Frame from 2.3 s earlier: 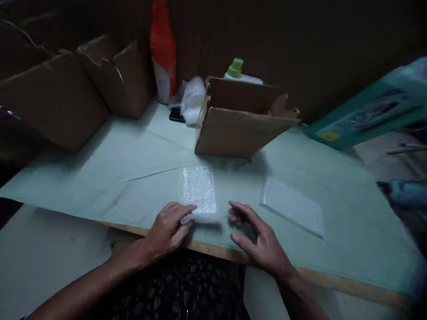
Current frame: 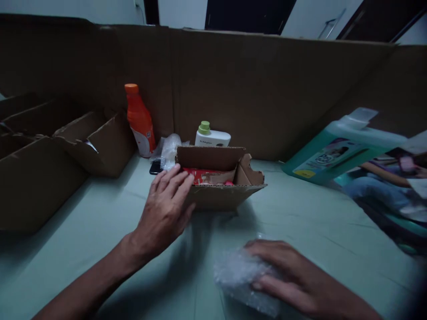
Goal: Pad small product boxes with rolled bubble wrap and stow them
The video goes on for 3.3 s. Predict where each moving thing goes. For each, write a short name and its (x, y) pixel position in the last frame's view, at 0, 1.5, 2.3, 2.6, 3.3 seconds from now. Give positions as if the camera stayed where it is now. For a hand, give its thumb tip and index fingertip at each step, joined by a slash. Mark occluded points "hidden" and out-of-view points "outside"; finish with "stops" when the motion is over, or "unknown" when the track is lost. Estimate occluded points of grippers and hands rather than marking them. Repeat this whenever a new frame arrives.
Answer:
small folded bubble wrap pad: (244, 278) (208, 179) (214, 175) stops
cardboard box with red packet: (215, 180) (210, 179) (211, 181) (218, 199) (308, 201)
left hand: (190, 203)/(198, 184) (189, 190)/(195, 186) (190, 201)/(177, 173) (183, 230)/(167, 192) unknown
right hand: (254, 281)/(241, 259) (215, 179)/(211, 185) (241, 202)/(240, 191) (244, 218)/(240, 212) (337, 224)/(333, 213)

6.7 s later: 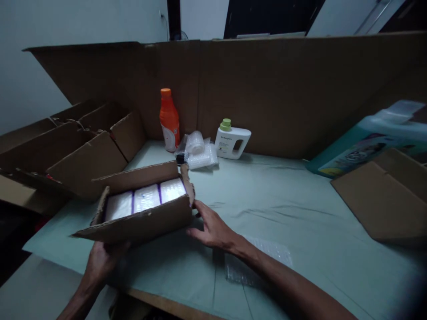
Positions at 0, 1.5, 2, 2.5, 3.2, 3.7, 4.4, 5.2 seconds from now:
long bubble wrap strip: (257, 264) (257, 264) (257, 264) (257, 264) (257, 264) (257, 264) (312, 248) (330, 257)
cardboard box with white and purple packs: (141, 206) hidden (238, 196) (235, 195) (229, 191) (231, 181) (236, 173) (236, 173)
clear bubble wrap sheet: hidden (192, 137) (189, 136) (172, 101) (179, 227) (182, 236) (183, 228) (193, 252)
left hand: (128, 237)/(120, 229) (190, 126)/(192, 124) (189, 131)/(190, 125) (162, 120)/(164, 107) (168, 250)/(171, 250) (207, 196)/(202, 183) (180, 232)/(174, 210) (180, 240)/(176, 221)

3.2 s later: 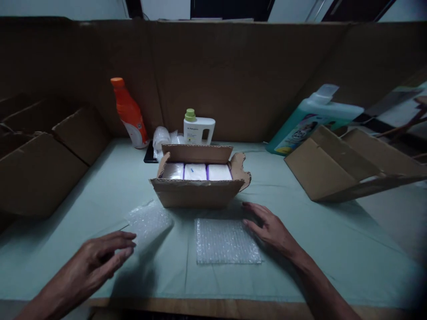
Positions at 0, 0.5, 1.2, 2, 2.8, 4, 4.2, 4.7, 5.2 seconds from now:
long bubble wrap strip: (227, 241) (227, 241) (271, 217) (284, 221) stops
cardboard box with white and purple packs: (199, 180) (198, 170) (199, 163) stops
clear bubble wrap sheet: (148, 224) (151, 232) (152, 224) (164, 245) (162, 223) (187, 245) (182, 221) (183, 233) (180, 234)
left hand: (132, 250)/(138, 249) (174, 188)/(171, 176) (151, 229)/(144, 208) (152, 237)/(147, 218) (143, 236)/(154, 230) (156, 234)/(161, 216) (152, 226)/(157, 219) (163, 243)/(163, 213) (146, 233)/(144, 224)
right hand: (243, 219)/(239, 208) (216, 193)/(217, 182) (283, 222)/(284, 218) (175, 223)/(172, 223) (199, 201)/(203, 205) (211, 247)/(212, 246) (216, 228)/(210, 217) (208, 239)/(199, 224) (214, 230)/(214, 217)

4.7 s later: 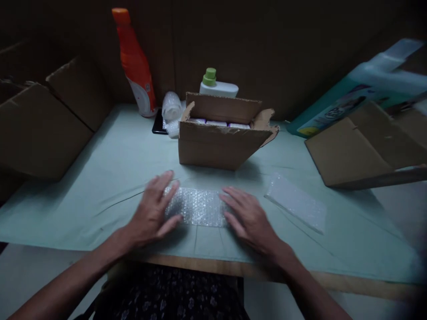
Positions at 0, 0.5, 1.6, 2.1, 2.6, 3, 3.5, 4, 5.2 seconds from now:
cardboard box with white and purple packs: (220, 133) (220, 133) (220, 133) (220, 133) (220, 133) (229, 144) (198, 161) outside outside
clear bubble wrap sheet: (199, 206) (193, 206) (233, 116) (229, 123) (226, 121) (226, 121) (226, 121) (226, 121) hidden
left hand: (178, 213)/(180, 185) (159, 203)/(156, 194) (211, 112)/(200, 128) (201, 116)/(191, 123) (179, 124)/(169, 104) (195, 155)/(185, 139) (189, 186)/(179, 164) (375, 222)/(423, 198) (242, 207)/(250, 203)
right hand: (223, 213)/(214, 199) (227, 205)/(227, 193) (263, 118)/(268, 137) (254, 118)/(271, 128) (291, 147)/(291, 138) (245, 161)/(256, 139) (248, 190)/(269, 149) unknown

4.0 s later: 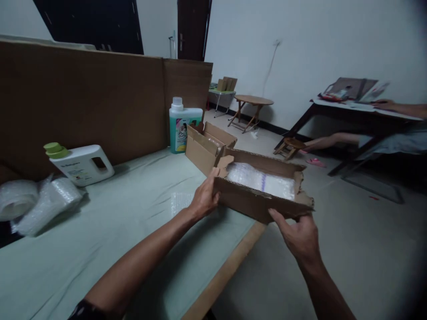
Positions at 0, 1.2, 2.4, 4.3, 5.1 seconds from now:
long bubble wrap strip: (181, 204) (181, 204) (165, 208) (49, 196) (90, 194)
cardboard box with white and purple packs: (260, 188) (247, 179) hidden (197, 187) (197, 187)
cardboard box with red snack bag: hidden hidden hidden outside (21, 319)
left hand: (216, 194)/(219, 169) (147, 252)/(154, 240) outside/(80, 311) outside outside

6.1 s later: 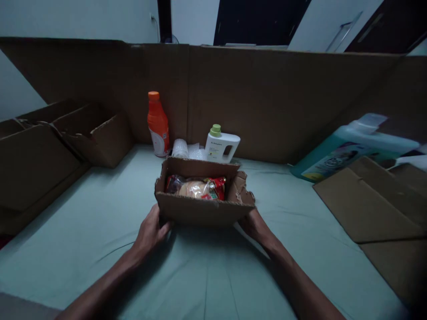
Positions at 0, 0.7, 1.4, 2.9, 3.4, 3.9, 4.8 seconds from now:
long bubble wrap strip: (213, 201) (198, 258) (184, 276) (171, 295) (175, 284) (179, 269) (178, 277)
cardboard box with red snack bag: (202, 194) (200, 176) stops
left hand: (170, 220)/(169, 206) (193, 259)/(187, 232) (186, 207)/(188, 202) (157, 311)/(164, 268) (165, 309)/(169, 272) (168, 290)/(173, 264) (166, 285)/(176, 261)
right hand: (232, 209)/(231, 213) (201, 287)/(188, 270) (211, 221)/(205, 207) (189, 311)/(189, 282) outside/(183, 319) (192, 316)/(188, 294) (193, 285)/(186, 269)

